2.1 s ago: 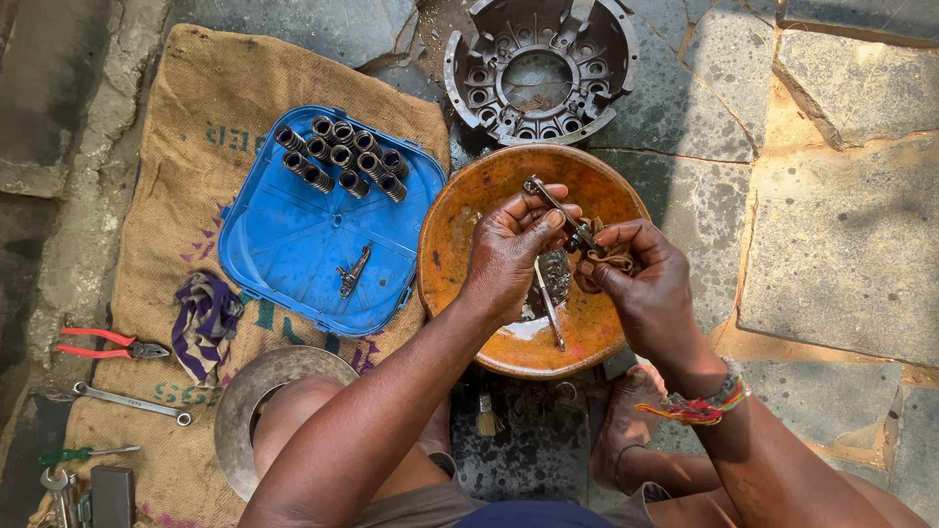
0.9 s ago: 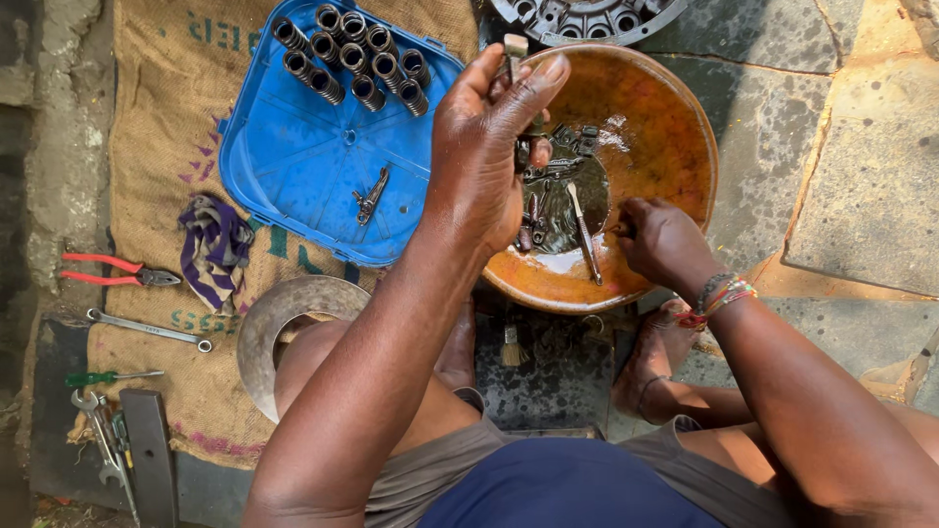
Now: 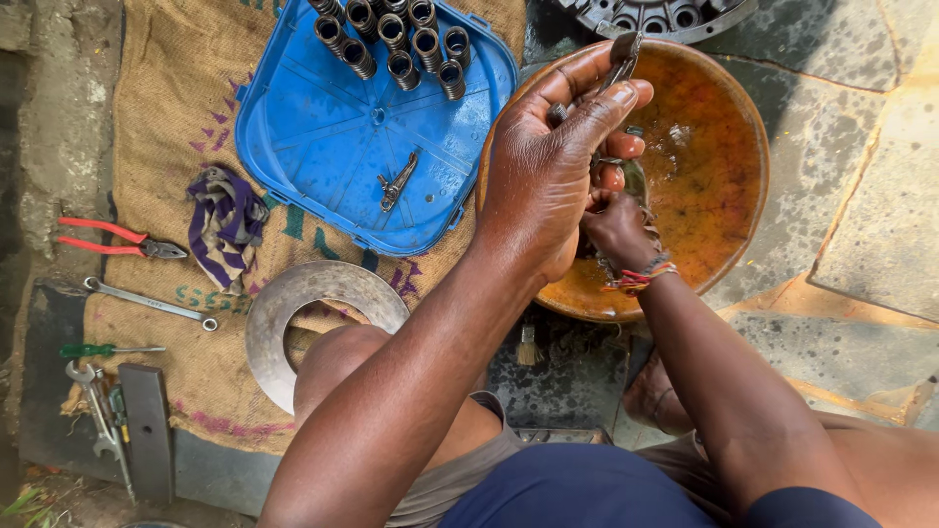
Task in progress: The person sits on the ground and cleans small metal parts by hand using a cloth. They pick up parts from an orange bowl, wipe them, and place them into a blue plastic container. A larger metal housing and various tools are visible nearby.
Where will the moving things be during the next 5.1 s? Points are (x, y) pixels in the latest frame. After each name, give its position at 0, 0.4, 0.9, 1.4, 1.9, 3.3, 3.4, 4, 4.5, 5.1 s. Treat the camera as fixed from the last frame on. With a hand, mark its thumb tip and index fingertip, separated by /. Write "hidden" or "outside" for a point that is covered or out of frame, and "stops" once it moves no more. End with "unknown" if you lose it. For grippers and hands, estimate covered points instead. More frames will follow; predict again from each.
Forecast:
metal clutch release lever: (609, 88) (621, 90) (622, 91) (633, 150) (710, 199) (732, 187) (728, 186) (712, 193) (692, 206) (686, 199)
small reddish sandpaper piece: hidden hidden hidden (680, 176) (802, 180) (776, 194) (761, 199) (763, 185) (751, 195) hidden
left hand: (622, 99)/(621, 55) (645, 96)/(637, 46) (631, 92)/(633, 50) (630, 114)/(652, 123) (700, 171)/(728, 176) (707, 181)/(748, 170) (702, 181)/(742, 166) (683, 191)/(721, 176) (666, 196)/(700, 190) (656, 195)/(690, 191)
right hand: (572, 212)/(578, 210) (576, 233)/(583, 215) (555, 243)/(562, 233) (687, 174)/(678, 153) (781, 215)/(804, 185) (771, 210)/(799, 188) (759, 218)/(783, 190) (751, 215)/(759, 192) (744, 229)/(743, 201) (717, 260)/(708, 233)

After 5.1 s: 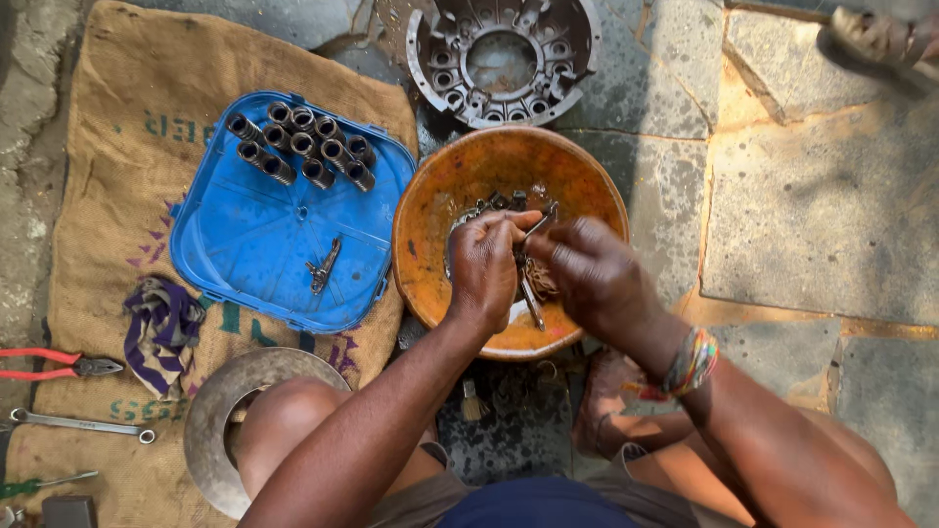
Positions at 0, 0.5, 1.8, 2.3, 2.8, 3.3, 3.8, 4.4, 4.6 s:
left hand: (512, 231)/(536, 224) (520, 228)/(543, 215) (504, 230)/(529, 219) (513, 228)/(537, 220) (499, 226)/(520, 194) (500, 223)/(516, 190) (498, 220)/(517, 187) (497, 231)/(516, 204) (497, 230)/(514, 203)
right hand: (550, 264)/(534, 244) (555, 251)/(543, 232) (541, 249)/(540, 239) (543, 250)/(537, 240) (539, 239)/(539, 230) (549, 228)/(545, 217) (548, 241)/(535, 230) (548, 247)/(535, 241) (545, 251)/(532, 246)

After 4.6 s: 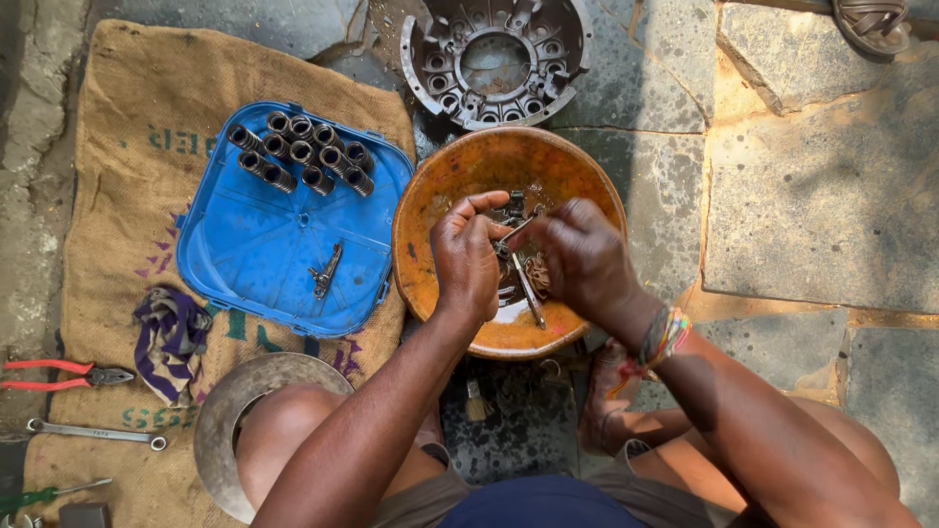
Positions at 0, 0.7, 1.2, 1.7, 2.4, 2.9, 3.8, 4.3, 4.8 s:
left hand: (491, 227)/(507, 199) (480, 227)/(499, 208) (490, 223)/(512, 202) (495, 215)/(507, 192) (498, 203)/(508, 194) (489, 221)/(501, 194) stops
right hand: (537, 246)/(524, 241) (533, 234)/(530, 222) (549, 239)/(528, 234) (546, 246)/(529, 238) (527, 242)/(515, 228) (533, 235)/(518, 217) (531, 241)/(534, 230) (534, 241)/(526, 221) (531, 242)/(524, 231)

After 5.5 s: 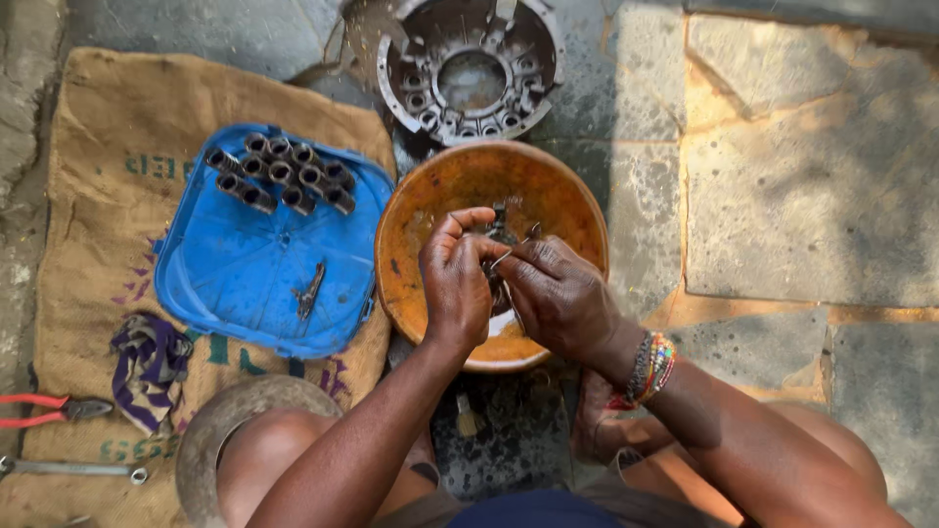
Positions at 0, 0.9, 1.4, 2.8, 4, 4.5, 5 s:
metal clutch release lever: (499, 260) (501, 250) (504, 249) (521, 251) (504, 242) (504, 248) (502, 254)
right hand: (516, 260)/(512, 251) (519, 253)/(521, 243) (513, 265)/(508, 258) (576, 211)/(575, 200) (516, 260)/(515, 248) stops

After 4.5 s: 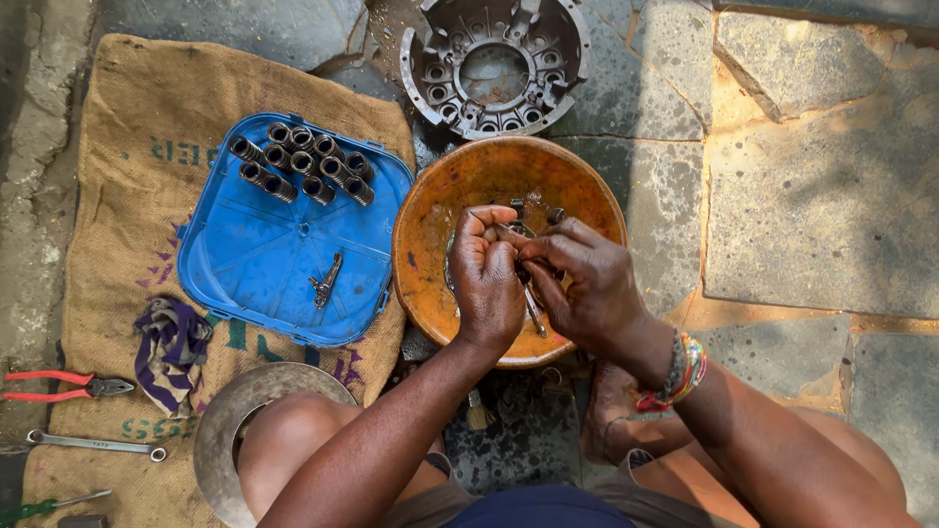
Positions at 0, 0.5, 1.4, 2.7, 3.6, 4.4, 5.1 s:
metal clutch release lever: (522, 243) (520, 250) (521, 253) (525, 247) (541, 255) (531, 243) (542, 252)
small reddish sandpaper piece: hidden hidden (539, 237) (551, 220) (566, 229) (594, 222) (574, 235)
left hand: (502, 247)/(511, 218) (499, 243)/(505, 217) (496, 244)/(500, 218) (493, 244)/(499, 220) (529, 243)/(549, 237) (522, 235)/(536, 227) (536, 245)/(548, 239)
right hand: (532, 261)/(534, 248) (533, 258)/(535, 248) (534, 253)/(535, 249) (549, 237)/(549, 234) (591, 238)/(572, 224) (606, 219)/(599, 211) (589, 240)/(588, 224)

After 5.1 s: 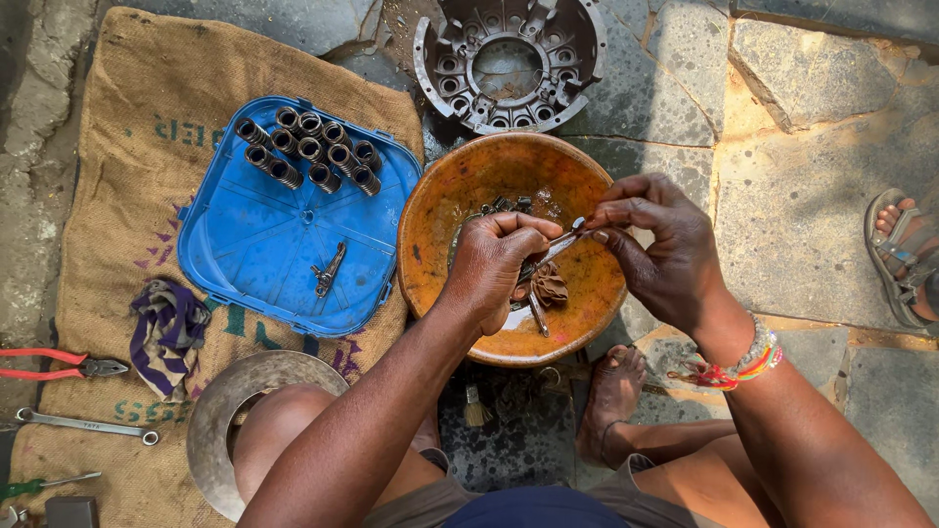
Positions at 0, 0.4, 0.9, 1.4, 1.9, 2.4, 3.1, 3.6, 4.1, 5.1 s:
metal clutch release lever: (549, 246) (545, 251) (543, 248) (539, 242) (539, 243) (539, 241) (547, 226) (553, 230) (552, 231) (545, 229)
small reddish sandpaper piece: (584, 230) (580, 233) (562, 239) (564, 233) hidden hidden (592, 219) (575, 214) (577, 212) (568, 201)
left hand: (543, 239)/(556, 233) (535, 237)/(553, 234) (520, 237)/(549, 227) (510, 225)/(524, 189) (512, 227)/(525, 189) (511, 225)/(527, 195) (541, 227)/(548, 215) (542, 230)/(558, 218) (538, 236)/(553, 223) (560, 243)/(556, 208)
right hand: (599, 235)/(598, 219) (587, 238)/(587, 228) (580, 254)/(564, 243) (581, 245)/(565, 234) (572, 250)/(555, 239) (571, 245)/(556, 241) (599, 230)/(595, 209) (586, 218)/(583, 212) (592, 210)/(592, 204) (576, 210)/(572, 199)

